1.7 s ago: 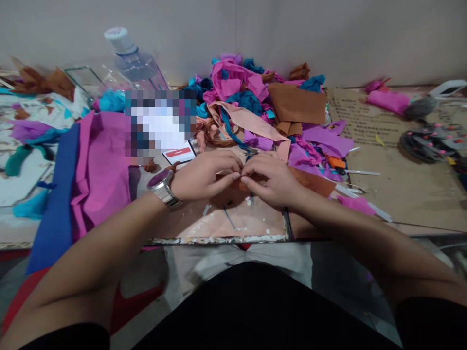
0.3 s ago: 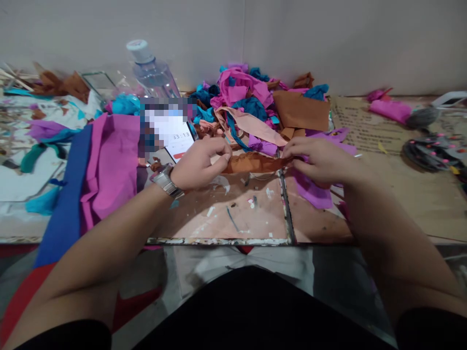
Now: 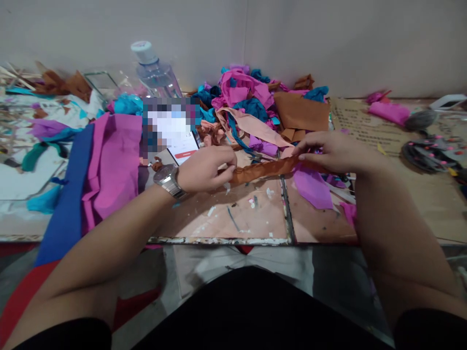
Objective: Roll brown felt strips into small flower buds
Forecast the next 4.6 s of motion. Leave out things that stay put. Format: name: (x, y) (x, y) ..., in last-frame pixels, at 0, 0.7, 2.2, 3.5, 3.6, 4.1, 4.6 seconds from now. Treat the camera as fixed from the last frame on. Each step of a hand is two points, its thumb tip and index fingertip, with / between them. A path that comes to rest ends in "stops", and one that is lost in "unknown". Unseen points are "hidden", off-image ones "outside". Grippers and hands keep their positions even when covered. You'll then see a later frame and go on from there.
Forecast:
brown felt strip: (266, 170) (252, 179) (263, 188) (262, 192) (262, 195) (252, 191) (250, 191)
left hand: (232, 169)/(232, 172) (237, 174)/(233, 177) (240, 178)/(239, 180) (247, 184)/(244, 187) (248, 185)/(244, 187) (252, 192)/(246, 194) (250, 189)/(244, 196)
right hand: (298, 157)/(292, 156) (263, 169)/(260, 162) (281, 186)/(277, 185) (277, 190)/(274, 193) (273, 191)/(266, 189) (254, 192)/(254, 193) (252, 188)/(253, 189)

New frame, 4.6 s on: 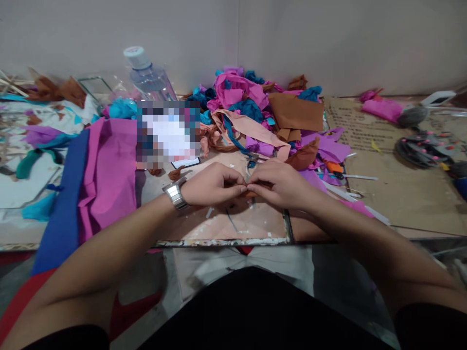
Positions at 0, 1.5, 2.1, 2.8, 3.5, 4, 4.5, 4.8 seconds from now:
brown felt strip: (247, 192) (246, 187) (243, 185) (232, 201) (243, 183) (248, 169) (242, 186) (245, 182)
left hand: (247, 190)/(242, 197) (245, 188)/(242, 195) (245, 186)/(244, 195) (246, 191)/(242, 196) (235, 184)/(233, 190) (219, 172)/(226, 175) (243, 193)/(242, 192) (238, 189)/(236, 200)
right hand: (249, 188)/(250, 189) (250, 185)/(249, 186) (249, 183)/(248, 183) (251, 185)/(244, 183) (254, 178)/(251, 180) (269, 161)/(267, 164) (246, 186)/(244, 188) (253, 178)/(251, 181)

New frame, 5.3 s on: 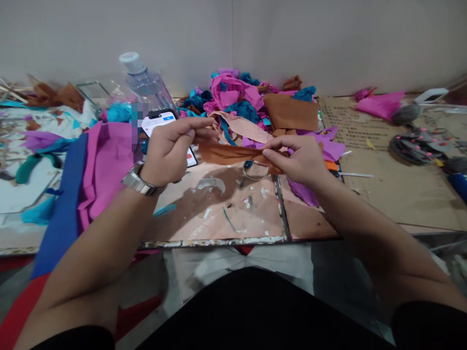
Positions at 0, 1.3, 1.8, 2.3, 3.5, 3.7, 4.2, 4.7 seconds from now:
brown felt strip: (244, 155) (213, 198) (221, 194) (222, 197) (241, 182) (241, 180) stops
left hand: (195, 128)/(213, 119) (240, 190)/(240, 199) (238, 183)/(240, 197) (238, 185)/(236, 198) (240, 181)/(237, 184) (238, 178)/(238, 179) (238, 182)/(238, 185) (237, 181)/(234, 186)
right hand: (265, 151)/(262, 153) (243, 188)/(236, 187) (242, 186)/(237, 185) (243, 186)/(239, 186) (244, 180)/(243, 183) (244, 176)/(243, 179) (245, 179)/(245, 182) (247, 175)/(245, 178)

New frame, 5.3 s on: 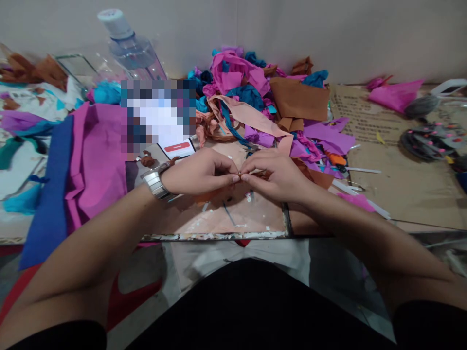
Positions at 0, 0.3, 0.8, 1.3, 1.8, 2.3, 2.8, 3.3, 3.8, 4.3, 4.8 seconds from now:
brown felt strip: (239, 177) (238, 178) (229, 186) (239, 176) (221, 190) (223, 189) (247, 169) (247, 170) (246, 170) (245, 168) (241, 170)
left hand: (240, 180)/(236, 186) (242, 181)/(238, 190) (243, 179)/(239, 186) (242, 178)/(239, 185) (242, 180)/(239, 191) (242, 173)/(238, 184) (239, 172)/(232, 179) (241, 171)/(243, 169) (243, 174)/(240, 177) (241, 172)/(233, 181) (239, 172)/(234, 180)
right hand: (244, 177)/(244, 180) (243, 176)/(241, 177) (247, 175)/(242, 175) (247, 174)/(242, 176) (246, 179)/(239, 179) (246, 175)/(241, 175) (244, 172)/(243, 173) (248, 168)/(248, 172) (247, 171)/(248, 174) (253, 167)/(253, 170) (246, 172)/(245, 172)

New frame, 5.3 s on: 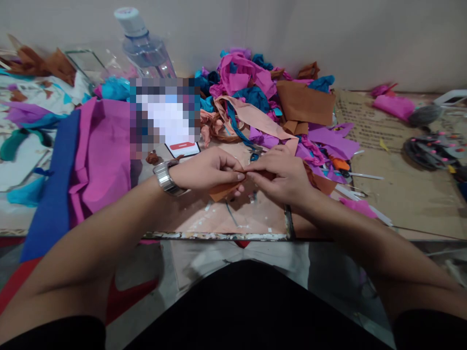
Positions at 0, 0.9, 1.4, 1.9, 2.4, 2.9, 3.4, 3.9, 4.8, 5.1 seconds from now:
brown felt strip: (232, 186) (231, 184) (232, 185) (249, 173) (250, 173) (250, 172) (248, 170) (245, 171) (237, 180) (237, 181)
right hand: (250, 175)/(245, 173) (250, 179)/(242, 177) (249, 178)/(244, 177) (248, 177)/(248, 179) (253, 177)/(254, 182) (251, 174)/(252, 177) (253, 169)/(255, 173) (250, 172)/(249, 173) (251, 177)/(245, 174) (250, 176)/(245, 174)

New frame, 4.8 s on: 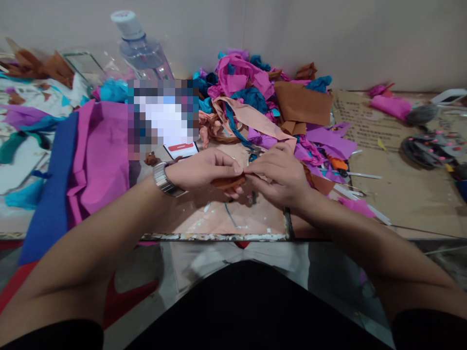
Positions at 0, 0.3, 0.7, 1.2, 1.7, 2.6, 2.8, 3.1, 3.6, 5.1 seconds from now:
brown felt strip: (235, 181) (235, 182) (237, 182) (245, 173) (248, 171) (248, 169) (249, 169) (248, 167) (247, 168) (243, 177)
left hand: (247, 172)/(243, 186) (245, 174)/(241, 187) (245, 175)/(239, 186) (243, 175)/(239, 182) (245, 173)/(242, 177) (245, 171)/(243, 173) (246, 173)/(245, 174) (246, 174)/(247, 174) (247, 171)/(246, 176) (250, 168)/(241, 182)
right hand: (249, 178)/(243, 175) (248, 176)/(243, 175) (247, 173)/(246, 174) (248, 172)/(247, 173) (248, 170)/(247, 171) (249, 169)/(250, 170) (250, 172)/(251, 174) (252, 169)/(254, 174) (253, 171)/(251, 170) (249, 172)/(249, 172)

